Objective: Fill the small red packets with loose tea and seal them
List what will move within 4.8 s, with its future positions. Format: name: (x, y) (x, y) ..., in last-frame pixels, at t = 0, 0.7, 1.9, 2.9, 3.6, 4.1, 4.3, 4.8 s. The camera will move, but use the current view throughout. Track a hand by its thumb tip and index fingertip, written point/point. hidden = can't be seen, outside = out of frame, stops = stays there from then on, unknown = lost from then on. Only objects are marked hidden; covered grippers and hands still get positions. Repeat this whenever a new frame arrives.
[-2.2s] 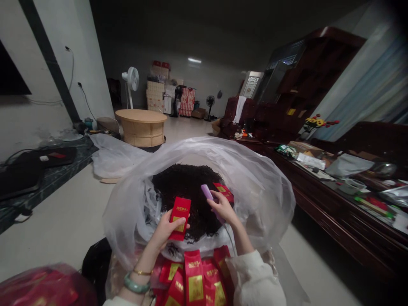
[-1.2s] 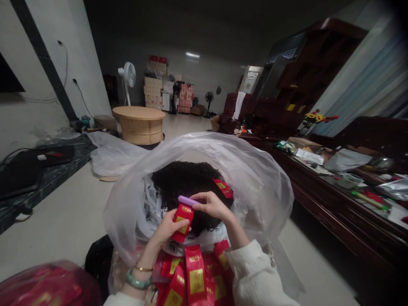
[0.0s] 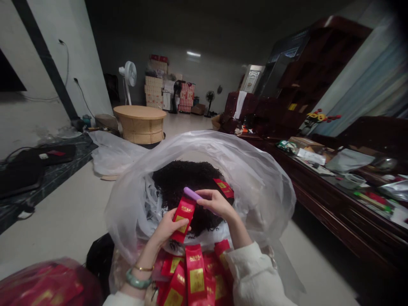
purple handheld heat sealer: (194, 196) (190, 202) (211, 202) stops
red tea packet with gold label: (183, 219) (183, 222) (183, 227) (181, 234) (180, 232) (182, 225) (184, 228) (182, 247)
left hand: (191, 220)/(187, 214) (191, 220)/(188, 214) (192, 225)/(188, 219) (189, 217)/(189, 215) (181, 207)/(181, 213) (187, 216)/(186, 214) (188, 220)/(188, 218) (189, 240)/(185, 234)
right hand: (196, 201)/(192, 194) (192, 205)/(188, 200) (180, 200)/(186, 204) (181, 206)/(187, 214) (189, 212)/(189, 216) (209, 204)/(214, 195) (211, 205)/(214, 197) (207, 202)/(209, 197)

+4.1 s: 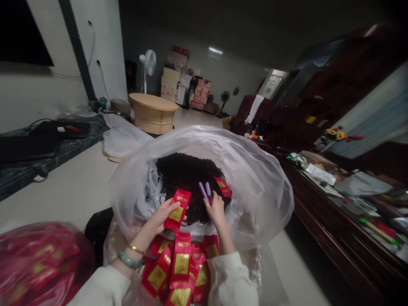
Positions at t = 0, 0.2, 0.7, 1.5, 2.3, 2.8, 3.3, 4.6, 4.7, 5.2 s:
purple handheld heat sealer: (207, 195) (207, 195) (207, 194) (186, 211) (204, 198) (206, 213) stops
red tea packet with gold label: (177, 210) (178, 214) (172, 232) (171, 232) (171, 228) (172, 237) (162, 246) (154, 267) stops
red tea packet with gold label: (223, 187) (223, 187) (223, 187) (223, 187) (223, 187) (223, 187) (221, 183) (178, 213) (177, 214) (176, 217)
left hand: (183, 203)/(182, 202) (183, 207)/(183, 206) (181, 225)/(178, 220) (183, 219)/(182, 215) (175, 214)/(181, 218) (174, 220)/(178, 220) (167, 226)/(171, 226) (178, 217)/(181, 211) stops
right hand: (206, 198)/(212, 191) (207, 200)/(212, 193) (204, 196)/(206, 192) (190, 209)/(188, 203) (205, 196)/(203, 193) (178, 202)/(182, 210) (221, 190)/(220, 189) (196, 208)/(190, 201) (195, 205)/(194, 191) (190, 207)/(187, 202)

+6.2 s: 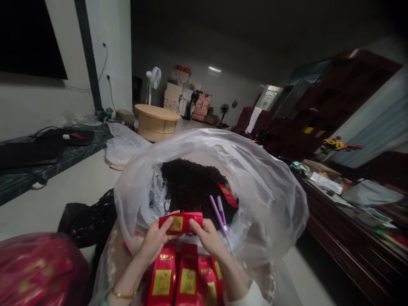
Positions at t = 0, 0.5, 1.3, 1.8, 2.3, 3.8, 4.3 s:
red tea packet with gold label: (180, 224) (180, 225) (178, 219) (164, 211) (161, 210) (168, 201) (169, 201)
left hand: (173, 215)/(178, 212) (166, 212)/(175, 209) (173, 226)/(180, 208) (168, 214)/(163, 201) (165, 213)/(159, 200) (170, 204)/(166, 192) (171, 204)/(167, 192)
right hand: (188, 220)/(178, 223) (190, 217)/(179, 222) (178, 211)/(167, 225) (178, 203)/(187, 181) (169, 201)/(170, 190) (201, 171)/(197, 172) (203, 177)/(197, 178)

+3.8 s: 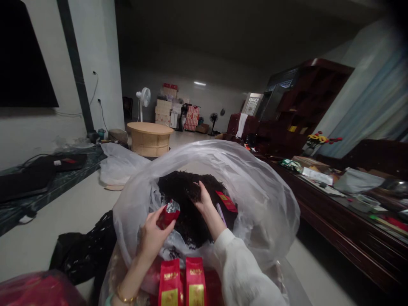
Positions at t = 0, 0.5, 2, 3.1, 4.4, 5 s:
red tea packet with gold label: (168, 216) (169, 216) (174, 215) (186, 205) (182, 207) (179, 211)
left hand: (171, 219)/(165, 207) (171, 219)/(166, 207) (176, 218)/(172, 207) (185, 212)/(182, 200) (184, 211)/(178, 201) (170, 214)/(173, 207)
right hand: (197, 181)/(194, 183) (200, 187)/(194, 188) (205, 196)/(196, 189) (200, 180)/(192, 182) (185, 205)/(184, 200) (186, 205)/(186, 195)

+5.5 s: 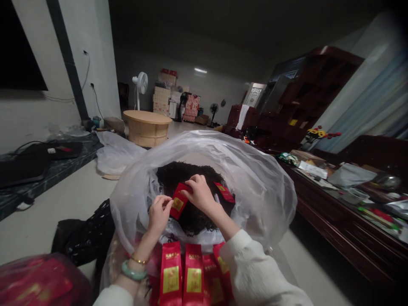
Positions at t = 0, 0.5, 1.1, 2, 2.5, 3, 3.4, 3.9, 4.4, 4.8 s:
red tea packet with gold label: (179, 201) (180, 205) (179, 207) (177, 207) (176, 205) (169, 201) (169, 202) (170, 203) (175, 203) (175, 203)
left hand: (170, 200)/(171, 202) (172, 201)/(173, 192) (174, 195)/(178, 196) (176, 203)/(176, 208) (173, 199)/(174, 200) (166, 195)/(168, 197) (166, 195)/(171, 196) (167, 196)/(173, 196) (173, 194)/(177, 196) (173, 194)/(178, 195)
right hand: (182, 191)/(183, 186) (181, 199)/(178, 187) (185, 199)/(185, 195) (183, 203)/(181, 202) (181, 198)/(179, 195) (186, 212)/(179, 199) (191, 202)/(185, 198) (185, 202)/(180, 194) (195, 179)/(196, 175) (179, 179)/(177, 175)

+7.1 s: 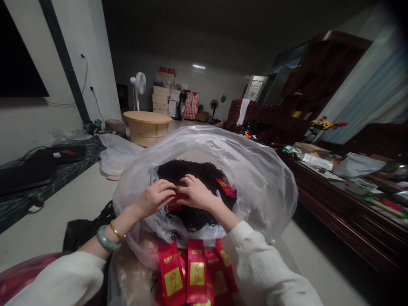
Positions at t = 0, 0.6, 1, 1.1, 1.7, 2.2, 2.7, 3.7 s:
left hand: (173, 196)/(176, 195) (172, 196)/(174, 196) (173, 197)/(174, 196) (173, 198)/(173, 198) (175, 199)/(174, 200) (175, 198)/(174, 199) (175, 197)/(175, 198) (171, 210)/(173, 210)
right hand: (177, 202)/(178, 193) (183, 191)/(179, 189) (189, 212)/(183, 188) (188, 207)/(182, 192) (194, 194)/(189, 192) (184, 188)/(179, 182) (183, 194)/(178, 190) (180, 212)/(183, 208)

